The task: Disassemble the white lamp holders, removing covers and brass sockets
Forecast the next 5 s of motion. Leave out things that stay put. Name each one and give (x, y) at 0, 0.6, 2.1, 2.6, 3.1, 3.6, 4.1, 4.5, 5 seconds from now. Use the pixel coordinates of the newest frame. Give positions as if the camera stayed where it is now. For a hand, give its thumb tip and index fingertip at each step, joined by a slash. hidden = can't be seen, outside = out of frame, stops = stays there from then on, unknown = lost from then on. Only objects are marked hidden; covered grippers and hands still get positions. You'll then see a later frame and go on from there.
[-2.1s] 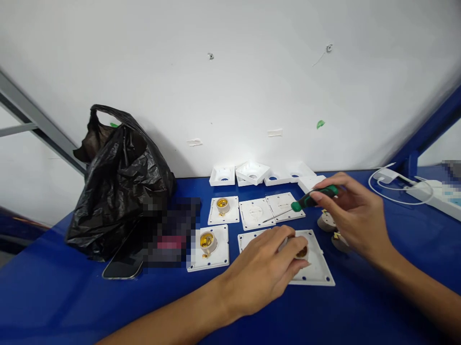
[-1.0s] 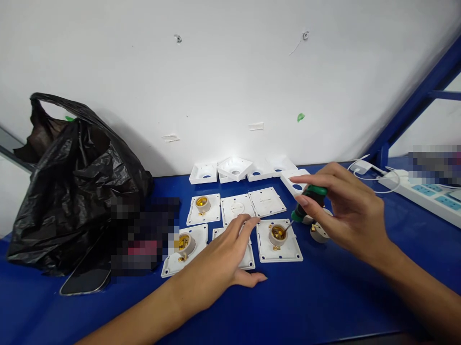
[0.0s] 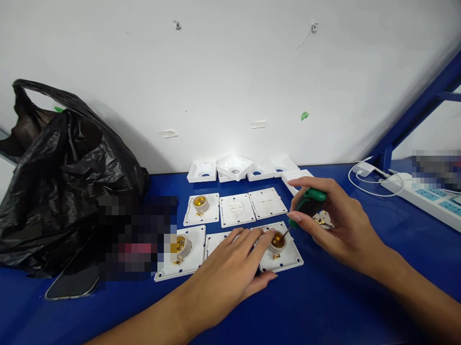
green and black screwdriver: (301, 212) (301, 214) (292, 218) (293, 216) (291, 216) (294, 221) (290, 223) (292, 223) (288, 224)
ceramic and brass socket: (277, 242) (277, 243) (277, 243) (275, 246) (272, 250) (274, 258) stops
white square base plate: (280, 249) (280, 250) (279, 250) (277, 253) (275, 258) (278, 264) stops
left hand: (277, 276)/(280, 238) (277, 275)/(282, 239) (273, 279)/(280, 237) (266, 282)/(279, 240) (275, 289)/(276, 240) (272, 299)/(278, 249) (271, 299)/(278, 254) stops
right hand: (289, 216)/(286, 185) (279, 216)/(292, 188) (307, 211)/(290, 198) (308, 210)/(292, 198) (305, 209)/(287, 191) (297, 222)/(286, 197) (289, 232)/(285, 197) (290, 230)/(287, 195) (289, 234)/(282, 194)

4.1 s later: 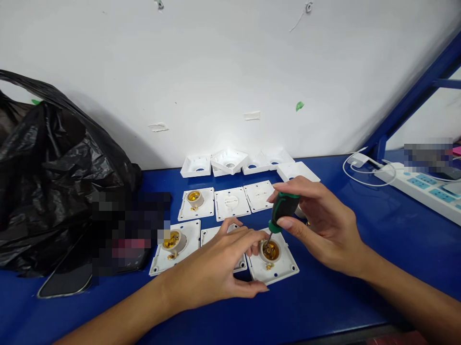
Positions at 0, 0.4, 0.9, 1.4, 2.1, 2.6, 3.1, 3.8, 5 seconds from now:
green and black screwdriver: (280, 215) (282, 214) (278, 216) (278, 216) (276, 221) (280, 221) (281, 232) (281, 226) (283, 224)
right hand: (280, 223)/(275, 189) (281, 222)/(277, 186) (280, 226)/(272, 185) (285, 226)/(271, 185) (286, 234)/(267, 196) (288, 231)/(272, 202) (295, 243)/(277, 226) (302, 233)/(283, 213) (298, 227)/(275, 201)

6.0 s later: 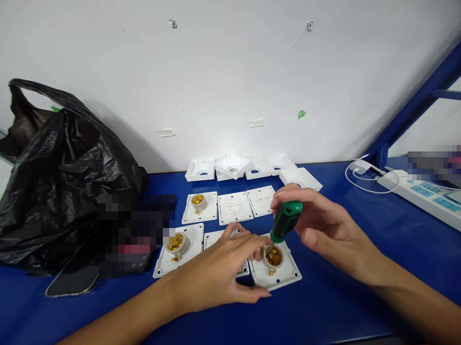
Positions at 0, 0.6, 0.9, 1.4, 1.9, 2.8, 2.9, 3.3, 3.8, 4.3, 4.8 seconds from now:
green and black screwdriver: (283, 223) (283, 219) (282, 224) (281, 223) (280, 233) (290, 221) (291, 222) (296, 222) (295, 230) (299, 229) (281, 224)
left hand: (265, 297)/(275, 256) (267, 293)/(275, 251) (273, 277)/(276, 256) (273, 270)/(274, 261) (273, 269)/(276, 263) (272, 271)/(281, 253) stops
right hand: (298, 228)/(277, 201) (293, 222)/(278, 194) (292, 233)/(273, 199) (292, 229)/(275, 198) (292, 239)/(274, 207) (280, 231)/(281, 200) (280, 231)/(283, 202) (282, 228)/(285, 199) (278, 235)/(284, 213) (279, 231)/(286, 212) (286, 231)/(268, 195)

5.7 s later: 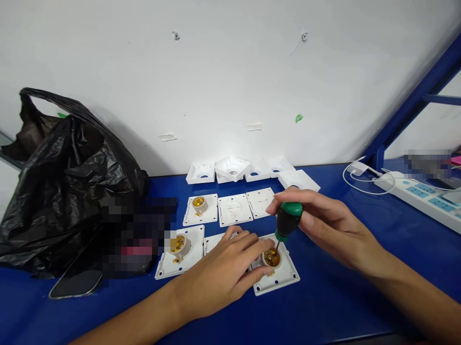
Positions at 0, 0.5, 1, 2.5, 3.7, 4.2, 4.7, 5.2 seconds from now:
green and black screwdriver: (285, 223) (284, 221) (287, 224) (329, 167) (323, 173) (338, 167) stops
ceramic and brass socket: (271, 259) (270, 257) (270, 256) (296, 222) (296, 226) (293, 215) (291, 220) (297, 229)
left hand: (271, 271)/(280, 252) (271, 269)/(278, 254) (271, 261)/(277, 252) (297, 238)/(296, 217) (296, 235)/(297, 214) (293, 220)/(293, 206) (290, 227)/(295, 207) (293, 234)/(304, 214)
right hand: (294, 224)/(275, 205) (295, 217)/(275, 197) (292, 225)/(273, 202) (336, 155)/(338, 140) (330, 159)/(333, 145) (347, 152)/(353, 138) stops

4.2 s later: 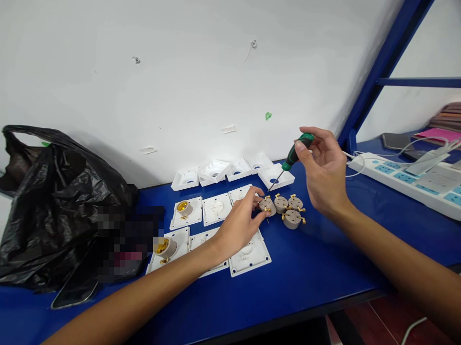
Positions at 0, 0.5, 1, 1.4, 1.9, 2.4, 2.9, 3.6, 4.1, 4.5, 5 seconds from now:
green and black screwdriver: (291, 159) (292, 159) (291, 159) (291, 159) (290, 159) (290, 159) (290, 159) (272, 178) (256, 200) stops
ceramic and brass socket: (267, 207) (264, 212) (271, 219) (274, 217) (273, 218) (273, 217) (274, 216) (275, 220) stops
white square base plate: (249, 252) (249, 252) (249, 252) (249, 252) (249, 252) (249, 252) (249, 252) (249, 249) (242, 250) (239, 252) (238, 248)
left hand: (267, 212)/(267, 199) (264, 218)/(267, 200) (268, 225)/(276, 205) (272, 223)/(274, 205) (276, 227)/(274, 205) (276, 227)/(275, 205) (281, 227)/(277, 205) (252, 254)/(251, 248) (242, 255)/(243, 246) (241, 250)/(241, 246) (251, 266)/(244, 242)
right hand: (295, 145)/(298, 132) (296, 143)/(298, 132) (295, 145)/(298, 133) (293, 145)/(295, 134) (293, 146)/(295, 135) (293, 146)/(296, 134) (293, 147)/(295, 134) (275, 165)/(274, 151) (260, 195)/(253, 178) (259, 196)/(251, 181) (259, 196)/(252, 182)

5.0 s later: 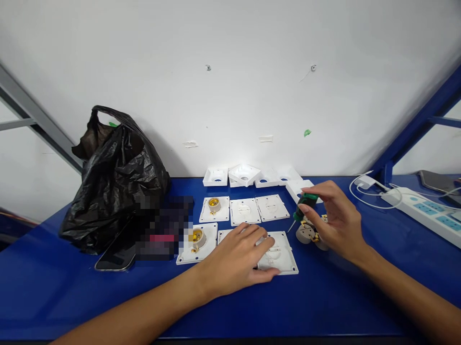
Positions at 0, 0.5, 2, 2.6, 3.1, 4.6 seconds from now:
green and black screwdriver: (300, 211) (303, 214) (310, 209) (314, 205) (313, 205) (318, 204)
white square base plate: (277, 253) (274, 240) (274, 240) (274, 240) (274, 240) (276, 214)
white plate with brass socket: (215, 208) (215, 208) (320, 294) (306, 274) stops
white square base plate: (244, 211) (244, 211) (244, 211) (240, 203) (213, 207) (217, 211)
white square base plate: (272, 207) (272, 207) (272, 207) (272, 207) (240, 206) (232, 202)
left hand: (278, 274)/(272, 249) (260, 230)/(256, 217) (335, 307)/(312, 278) (270, 215)/(268, 210) (238, 211)/(234, 211) (270, 215)/(267, 204)
right hand: (301, 207)/(301, 193) (303, 207)/(306, 194) (308, 205)/(314, 192) (311, 199)/(316, 187) (310, 200)/(315, 189) (314, 199)/(321, 187)

